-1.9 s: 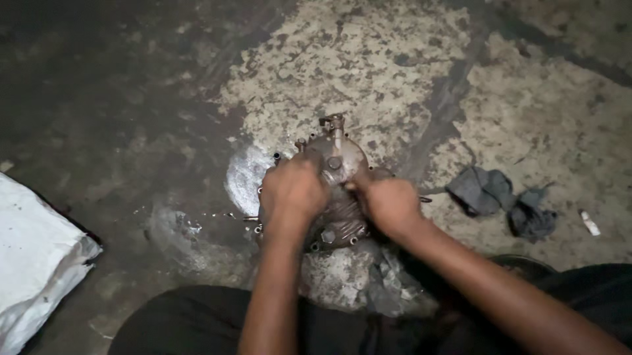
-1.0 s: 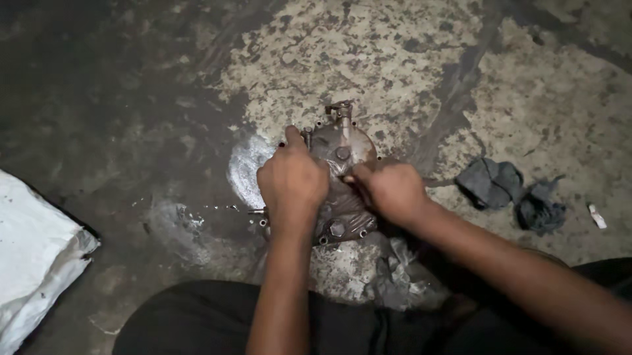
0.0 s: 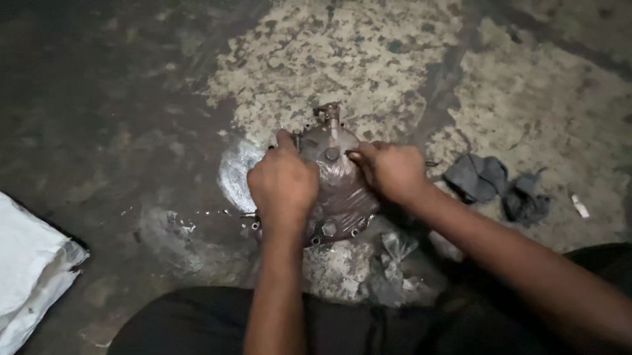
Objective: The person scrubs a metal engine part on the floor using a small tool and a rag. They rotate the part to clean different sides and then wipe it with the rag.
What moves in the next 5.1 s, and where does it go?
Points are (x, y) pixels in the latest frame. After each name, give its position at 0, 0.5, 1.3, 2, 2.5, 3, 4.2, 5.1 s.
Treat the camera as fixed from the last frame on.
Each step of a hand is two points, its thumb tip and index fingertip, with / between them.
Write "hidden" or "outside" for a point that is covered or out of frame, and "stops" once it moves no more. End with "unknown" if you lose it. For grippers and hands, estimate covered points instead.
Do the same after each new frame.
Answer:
small metal scraper tool: (387, 159) (383, 170) (384, 179) (393, 163) (389, 165) (392, 173) (387, 183) (384, 179)
left hand: (305, 161)/(287, 147) (309, 157)/(289, 142) (309, 163)/(295, 149) (307, 156)/(297, 149) (303, 161)/(298, 152) (303, 157)/(300, 150) (304, 151)/(301, 152) (304, 158)/(303, 158)
right hand: (355, 166)/(365, 164) (353, 171)/(364, 165) (355, 180)/(364, 176) (363, 168)/(370, 160) (362, 168)/(371, 161) (367, 177)/(358, 166) stops

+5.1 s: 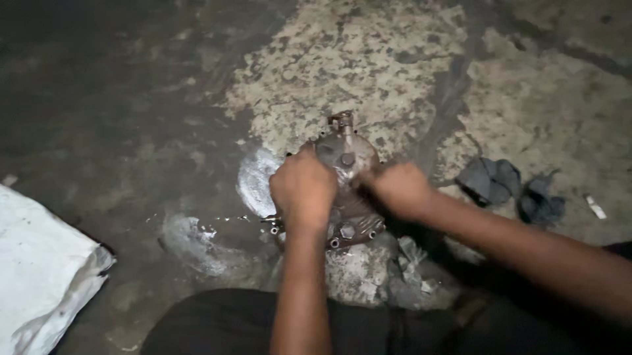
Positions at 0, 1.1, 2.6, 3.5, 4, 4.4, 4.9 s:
right hand: (374, 180)/(362, 168) (363, 176)/(366, 169) (364, 183)/(357, 175) (363, 202)/(360, 192) (371, 193)/(377, 191) (363, 200)/(369, 200) (359, 195)/(352, 193)

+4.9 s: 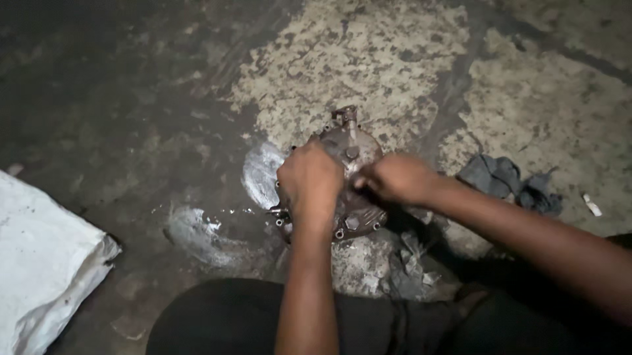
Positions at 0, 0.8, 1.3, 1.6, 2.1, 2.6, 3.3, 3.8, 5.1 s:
metal engine cover: (343, 181) (341, 169) (345, 172) (343, 172) (346, 175) (343, 170) (342, 179) (342, 180) (343, 166)
small metal scraper tool: (393, 177) (401, 170) (407, 174) (404, 179) (407, 184) (404, 178) (415, 169) (405, 189) (403, 182)
right hand: (368, 182)/(361, 180) (375, 169)/(378, 156) (372, 173)/(378, 167) (370, 172)/(374, 168) (377, 173)/(372, 170) (381, 164)/(380, 141) (384, 163)/(382, 165) (381, 178)/(372, 172) (375, 166)/(381, 152)

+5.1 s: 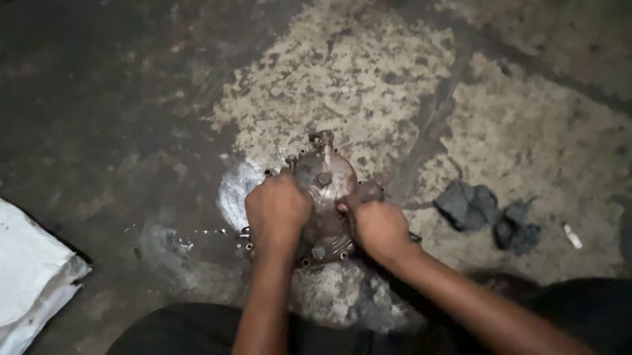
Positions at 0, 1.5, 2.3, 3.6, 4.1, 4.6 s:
metal engine cover: (315, 208) (319, 221) (320, 206) (319, 206) (318, 206) (313, 209)
small metal scraper tool: (378, 222) (382, 213) (378, 208) (372, 206) (379, 195) (377, 182)
right hand: (350, 206)/(357, 191) (349, 197)/(349, 208) (338, 206)/(349, 204) (337, 205)/(352, 197) (354, 197)/(348, 185) (347, 191)/(354, 181)

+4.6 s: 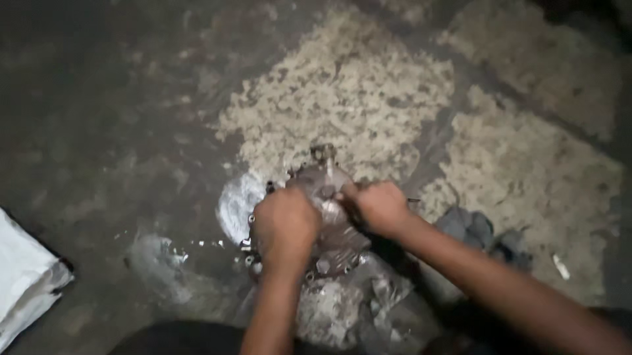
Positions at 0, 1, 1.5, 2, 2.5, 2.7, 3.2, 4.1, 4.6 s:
metal engine cover: (316, 221) (315, 222) (318, 223) (321, 221) (321, 220) (319, 223) (323, 226) (324, 237) (323, 234)
small metal scraper tool: (377, 199) (369, 207) (367, 198) (376, 194) (383, 187) (374, 209) (383, 200) (399, 194) (382, 222)
right hand: (347, 205)/(354, 196) (353, 210)/(347, 199) (356, 204)/(347, 194) (342, 187)/(350, 183) (352, 182)/(348, 176) (337, 200)/(343, 195) (351, 189)/(360, 191) (372, 182)/(375, 180) (356, 220)/(356, 207)

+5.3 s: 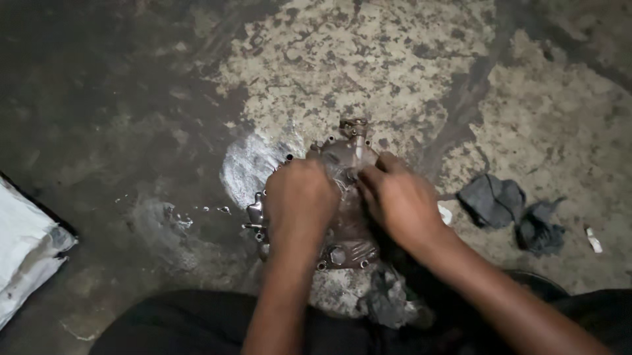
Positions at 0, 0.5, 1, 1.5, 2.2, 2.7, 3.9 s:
small metal scraper tool: (397, 194) (395, 199) (399, 198) (398, 197) (395, 185) (379, 208) (407, 195)
right hand: (364, 186)/(365, 171) (363, 188)/(363, 175) (365, 188)/(362, 175) (367, 188)/(368, 176) (362, 183)/(362, 173) (368, 213)/(374, 196) (390, 201)/(388, 194)

